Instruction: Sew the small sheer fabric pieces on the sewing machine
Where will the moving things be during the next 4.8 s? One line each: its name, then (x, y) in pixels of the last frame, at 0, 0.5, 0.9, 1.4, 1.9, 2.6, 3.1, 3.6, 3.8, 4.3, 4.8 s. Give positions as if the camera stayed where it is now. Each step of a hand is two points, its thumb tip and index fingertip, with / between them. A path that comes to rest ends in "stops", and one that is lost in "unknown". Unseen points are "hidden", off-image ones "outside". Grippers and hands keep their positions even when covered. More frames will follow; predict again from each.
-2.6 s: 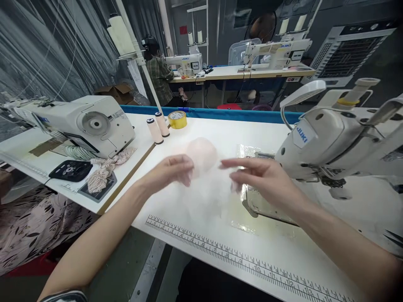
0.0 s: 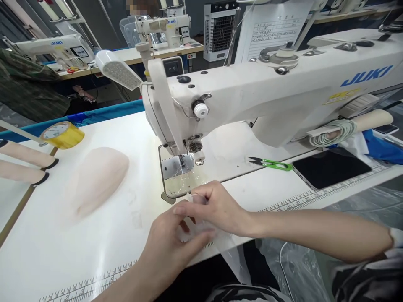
sheer pale pink fabric piece: (198, 206) (183, 206) (183, 199) (183, 196) (184, 194) (184, 195) (182, 199) (187, 199) (189, 191) (193, 189) (191, 186)
left hand: (212, 230)/(200, 225) (180, 202)/(177, 201) (187, 189)/(180, 195) (179, 187)/(174, 190) (179, 188)/(178, 190) (179, 188)/(177, 191) (181, 190)/(181, 183) (185, 191)/(184, 193) (186, 187)/(180, 175) (187, 193)/(190, 177) (190, 188)/(188, 172)
right hand: (177, 215)/(211, 210) (171, 186)/(199, 201) (185, 189)/(190, 190) (189, 183)/(187, 185) (190, 186)/(185, 184) (190, 188)/(185, 188) (194, 194)/(186, 199) (189, 184)/(188, 189) (189, 174)/(188, 176) (193, 168)/(193, 171) (195, 170)/(190, 166)

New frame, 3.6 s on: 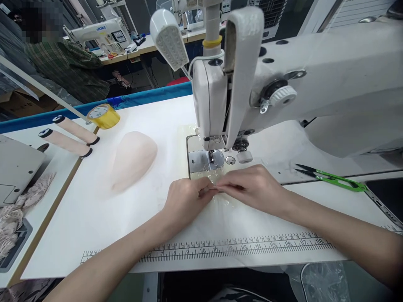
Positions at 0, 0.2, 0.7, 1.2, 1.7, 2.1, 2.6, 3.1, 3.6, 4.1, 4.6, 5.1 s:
sheer pale pink fabric piece: (215, 200) (217, 190) (222, 189) (219, 185) (219, 182) (218, 181) (222, 189) (221, 183) (216, 175) (219, 183) (217, 176) (214, 173)
left hand: (213, 189)/(210, 191) (213, 185)/(209, 171) (215, 192)/(220, 176) (219, 188)/(217, 170) (221, 187)/(217, 168) (220, 185)/(217, 166) (223, 204)/(218, 180) (209, 184)/(212, 180) (214, 173)/(205, 188) (212, 197)/(220, 186) (208, 186)/(218, 175) (206, 174)/(214, 166)
right hand: (221, 184)/(218, 188) (219, 172)/(216, 174) (224, 166)/(222, 169) (225, 169)/(219, 162) (225, 168)/(219, 162) (225, 167)/(219, 160) (233, 201)/(232, 195) (233, 187)/(235, 186) (230, 169)/(225, 173) (232, 180)/(229, 191) (230, 172)/(225, 180) (228, 165)/(221, 169)

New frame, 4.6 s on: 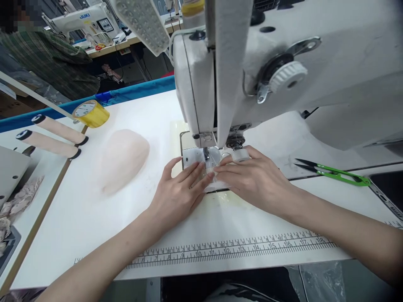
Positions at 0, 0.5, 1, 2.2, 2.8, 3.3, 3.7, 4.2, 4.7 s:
sheer pale pink fabric piece: (212, 175) (210, 171) (211, 167) (211, 170) (210, 169) stops
left hand: (203, 186)/(214, 174) (201, 174)/(209, 165) (203, 167)/(210, 172) (202, 173)/(211, 166) (203, 178)/(212, 169) (203, 176)/(213, 166) (203, 175)/(211, 164) (204, 175)/(196, 168) (199, 173)/(208, 165)
right hand: (226, 170)/(221, 179) (224, 163)/(217, 168) (220, 159)/(219, 163) (223, 164)/(217, 165) (222, 166)/(214, 166) (224, 162)/(217, 166) unknown

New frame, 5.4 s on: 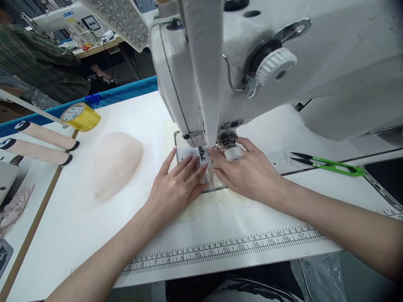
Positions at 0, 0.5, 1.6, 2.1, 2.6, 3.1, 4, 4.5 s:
left hand: (206, 183)/(207, 166) (207, 182)/(208, 164) (201, 188)/(209, 174) (201, 188)/(207, 176) (200, 187)/(206, 173) (200, 186)/(207, 175) (203, 186)/(205, 170) (201, 175)/(200, 156)
right hand: (216, 163)/(215, 161) (216, 165)/(213, 161) (218, 177)/(215, 184) (217, 180)/(217, 188) (217, 178)/(217, 185) (216, 172)/(212, 177) (216, 169)/(207, 169) (221, 162)/(208, 159)

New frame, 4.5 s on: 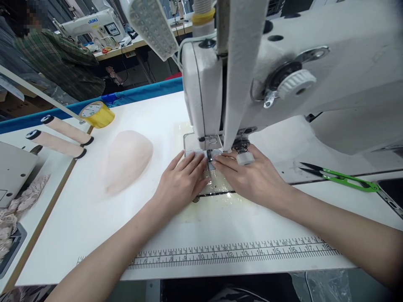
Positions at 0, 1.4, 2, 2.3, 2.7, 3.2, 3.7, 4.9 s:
sheer pale pink fabric piece: (211, 165) (212, 180) (210, 199) (212, 201) (212, 202) (211, 198) (213, 196) (215, 200)
left hand: (209, 178)/(209, 159) (203, 180)/(202, 181) (206, 184)/(207, 184) (207, 188)/(208, 188) (207, 186)/(211, 188) (205, 186)/(213, 181) (204, 187)/(215, 179) (208, 190)/(211, 192)
right hand: (229, 167)/(216, 162) (219, 184)/(209, 170) (215, 183)/(214, 187) (218, 183)/(216, 187) (219, 183)/(216, 183) (220, 186)/(214, 181) (222, 186)/(214, 180) (222, 190)/(217, 185)

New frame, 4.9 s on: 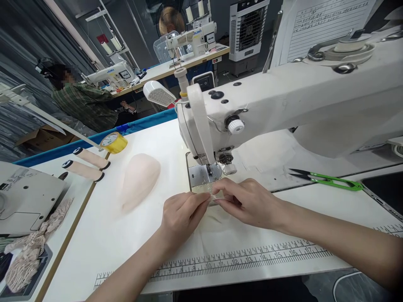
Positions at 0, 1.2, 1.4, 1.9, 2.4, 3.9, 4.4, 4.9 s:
sheer pale pink fabric piece: (213, 206) (222, 215) (219, 204) (217, 192) stops
left hand: (207, 198)/(209, 199) (219, 211)/(219, 216) (212, 200)/(214, 195) (216, 204)/(218, 191) (215, 200)/(215, 184) (215, 196)/(215, 180) (207, 187)/(216, 181) (206, 189)/(217, 186)
right hand: (219, 197)/(214, 193) (224, 202)/(229, 207) (222, 187)/(222, 191) (222, 180)/(220, 181) (220, 181)/(217, 171) (220, 188)/(220, 180) (222, 185)/(222, 187) (226, 183)/(223, 190)

